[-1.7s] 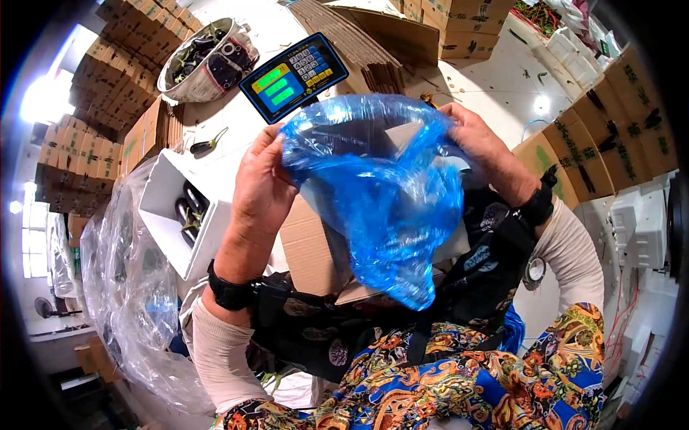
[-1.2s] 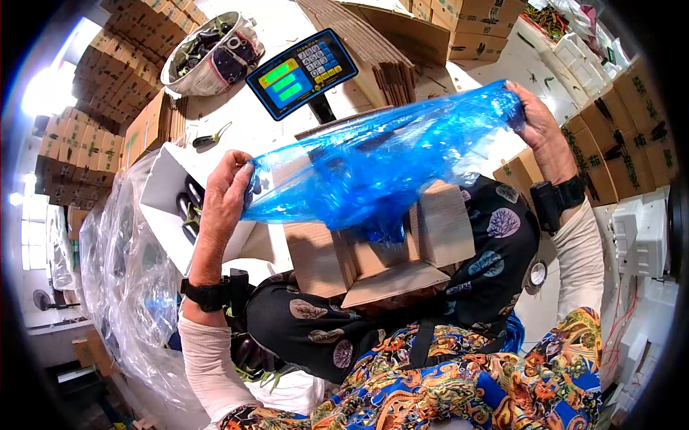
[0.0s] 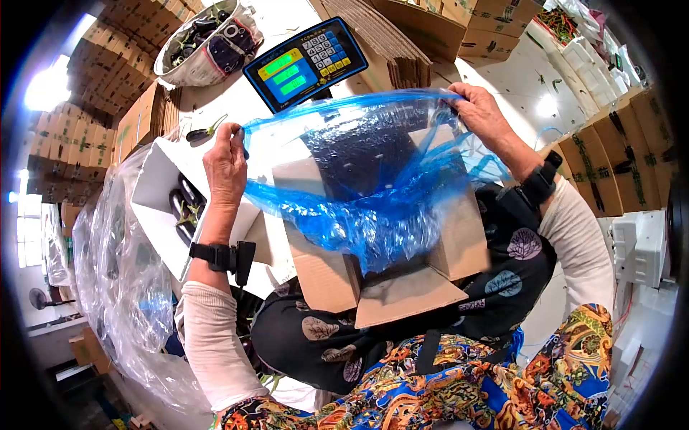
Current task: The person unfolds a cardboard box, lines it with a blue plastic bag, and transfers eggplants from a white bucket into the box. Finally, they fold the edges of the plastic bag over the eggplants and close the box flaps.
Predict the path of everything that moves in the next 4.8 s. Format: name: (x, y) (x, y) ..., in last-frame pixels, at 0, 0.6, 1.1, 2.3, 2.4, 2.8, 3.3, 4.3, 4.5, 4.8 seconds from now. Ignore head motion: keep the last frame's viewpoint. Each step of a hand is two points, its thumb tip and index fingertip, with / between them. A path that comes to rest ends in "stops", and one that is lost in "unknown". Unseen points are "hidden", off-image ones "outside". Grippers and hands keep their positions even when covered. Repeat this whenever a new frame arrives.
blue plastic bag: (366, 183) (378, 165) (366, 165) (384, 227) (389, 240) (367, 234) (372, 214) (375, 222) (366, 224) (368, 226)
left hand: (240, 132)/(240, 132) (286, 197)/(283, 189) (313, 207)/(316, 171) (345, 353)/(350, 331) (323, 335)/(327, 307) (287, 261)/(274, 239) (294, 290)/(293, 292) (310, 276)/(313, 273) (308, 273)/(313, 269) (303, 272)/(313, 263)
right hand: (445, 99)/(445, 105) (480, 155)/(475, 146) (413, 200)/(402, 147) (469, 302)/(469, 294) (472, 318)/(474, 309) (438, 277)/(439, 259) (425, 268)/(412, 256) (395, 241)/(396, 238) (378, 233)/(372, 229) (386, 269)/(386, 265)

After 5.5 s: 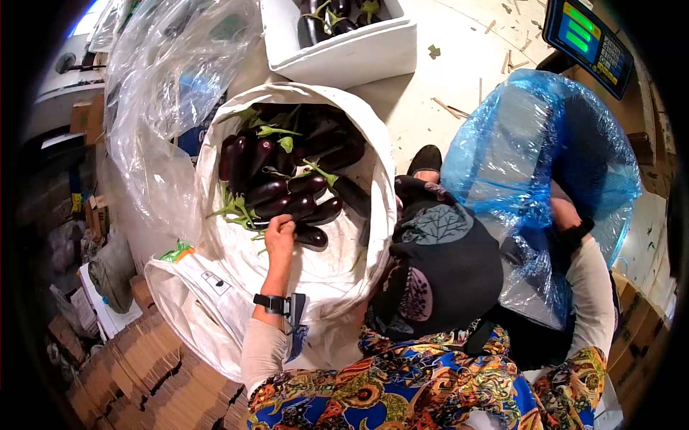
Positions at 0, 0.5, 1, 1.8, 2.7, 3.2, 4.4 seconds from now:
dark purple eggplant: (296, 206) (301, 209) (294, 168) (640, 159) hidden hidden hidden
dark purple eggplant: (262, 157) (262, 157) (262, 157) (262, 157) (262, 152) (246, 146) hidden
left hand: (293, 222)/(290, 216) (305, 225)/(289, 206) (275, 173)/(307, 163) (354, 118)/(356, 90) (269, 165)/(254, 150) (241, 149)/(239, 133) (274, 184)/(265, 179)
right hand: (528, 194)/(522, 185) (515, 222)/(510, 213) (537, 190)/(535, 198) (654, 151)/(620, 139) (526, 200)/(520, 194) (543, 190)/(537, 182) (540, 188)/(532, 190)

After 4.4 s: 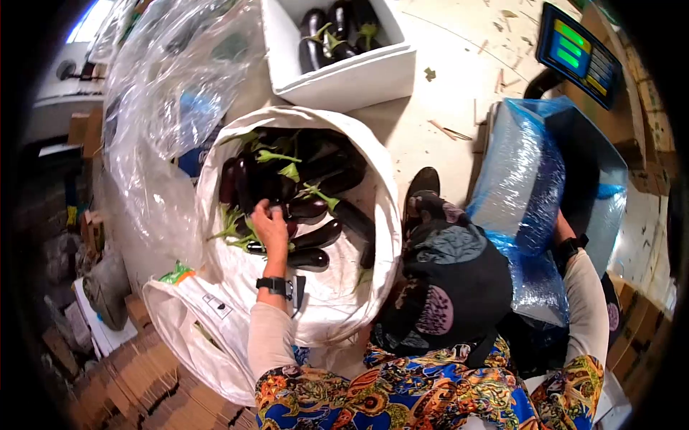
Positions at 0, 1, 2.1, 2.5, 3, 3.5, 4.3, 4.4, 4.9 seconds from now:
dark purple eggplant: (249, 185) (625, 171) (569, 206) hidden hidden hidden hidden hidden hidden
plump dark eggplant: (307, 209) (307, 209) (307, 209) (307, 209) (325, 216) (347, 225) (368, 197) stops
slender dark eggplant: (368, 255) (368, 255) (368, 255) (368, 255) (368, 255) (368, 255) (368, 255) (369, 254) (332, 268)
left hand: (276, 208)/(267, 202) (570, 161)/(548, 186) (348, 207)/(351, 201) (333, 258)/(334, 257) (313, 209)/(304, 211) (343, 231)/(341, 217) (347, 243)/(336, 233) (373, 242)/(359, 237) (327, 273)/(331, 270)
right hand: (535, 203)/(528, 206) (634, 167)/(606, 109) (557, 185)/(566, 180) (544, 212)/(546, 211) (540, 220)/(541, 208) (541, 217)/(545, 210) (533, 233)/(533, 221) (532, 236)/(530, 223) (530, 234)/(524, 222)

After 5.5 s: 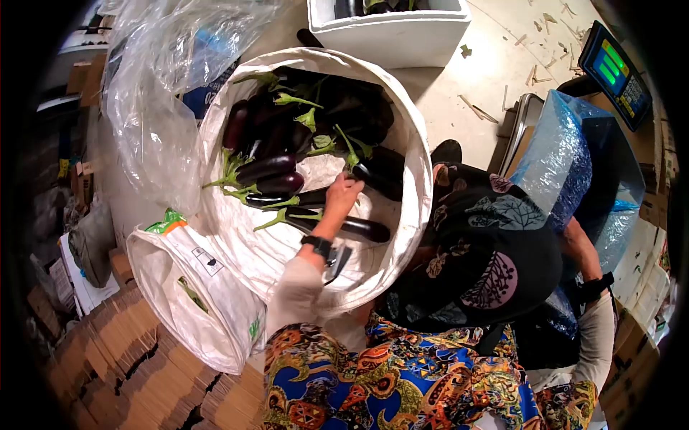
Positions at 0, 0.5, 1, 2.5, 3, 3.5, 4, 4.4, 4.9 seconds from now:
long dark eggplant: (377, 181) (389, 175) (615, 141) hidden hidden hidden hidden hidden hidden
glossy purple eggplant: (265, 169) (265, 169) hidden (295, 159) (613, 264) (568, 243) hidden hidden hidden
plump purple eggplant: (280, 184) (280, 184) (280, 184) (280, 184) (280, 184) (280, 184) (280, 184) (289, 183) (489, 150)
left hand: (361, 186)/(349, 178) (381, 164)/(360, 158) unknown
right hand: (552, 231)/(547, 217) (576, 218)/(578, 216) (615, 210)/(640, 130) (524, 228)/(526, 227) (656, 213)/(626, 180) (577, 208)/(583, 197) (541, 206)/(550, 207) (544, 215)/(550, 213) (631, 208)/(599, 185)

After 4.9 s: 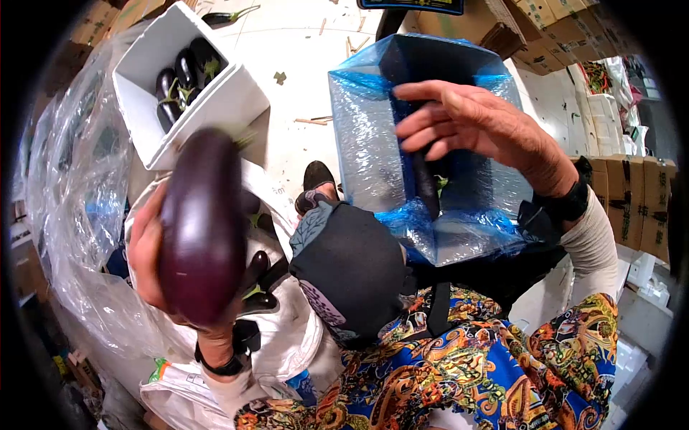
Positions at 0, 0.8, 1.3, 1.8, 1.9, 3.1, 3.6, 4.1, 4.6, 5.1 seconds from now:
large white woven sack: (248, 279) (248, 279) (210, 280) (222, 275) (230, 270) (225, 263) (204, 289) (209, 290) (190, 322) (218, 302)
small white sack with green and orange print: (181, 396) (181, 396) (181, 396) (181, 396) (181, 396) (210, 419) outside stops
plump purple eggplant: (202, 226) (441, 132) hidden hidden hidden hidden hidden hidden hidden hidden
left hand: (247, 233)/(179, 211) (235, 248)/(227, 241) (286, 234)/(269, 220) (248, 374)/(229, 377) (254, 374)/(244, 375) (251, 374)/(241, 375) (272, 372)/(284, 344) (253, 386)/(252, 384) (217, 265)/(201, 261) (315, 271)/(305, 253)
right hand: (445, 88)/(404, 102) (440, 157)/(449, 152) (433, 145)/(441, 138) (291, 164)/(247, 170) (283, 165)/(238, 175) (297, 193)/(268, 190) (260, 199)/(225, 215) (295, 188)/(266, 189) (321, 177)/(296, 174) (321, 183)/(301, 178)

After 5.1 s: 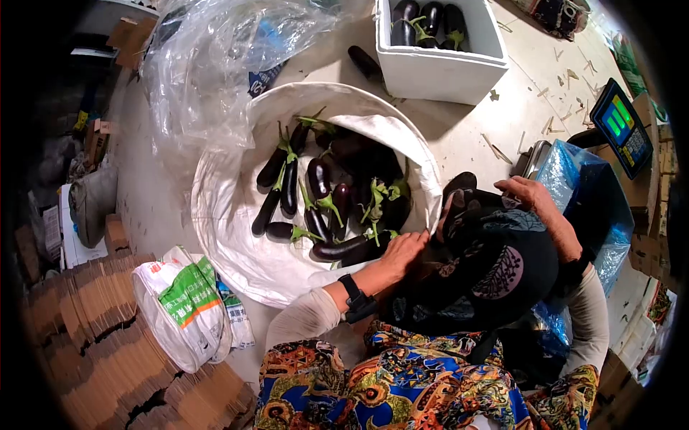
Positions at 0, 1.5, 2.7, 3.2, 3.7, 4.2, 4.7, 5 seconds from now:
long purple eggplant: (341, 206) (341, 206) (621, 232) (563, 226) hidden hidden hidden (595, 241)
long curved eggplant: (347, 249) (347, 249) (347, 249) (347, 249) (347, 249) (366, 250) (398, 170) (597, 184)
left hand: (420, 249)/(429, 230) (385, 250)/(379, 229) (618, 247)/(644, 226) (415, 113)/(412, 101) (345, 235)/(347, 226) (359, 263)/(355, 252) (392, 187)/(396, 162) (572, 119)/(556, 122)
right hand: (505, 201)/(498, 184) (551, 210)/(548, 202) (635, 230)/(605, 213) (570, 217)/(568, 215) (552, 213)/(554, 213) (561, 226)/(560, 217) (591, 216)/(598, 173) (619, 240)/(612, 221)

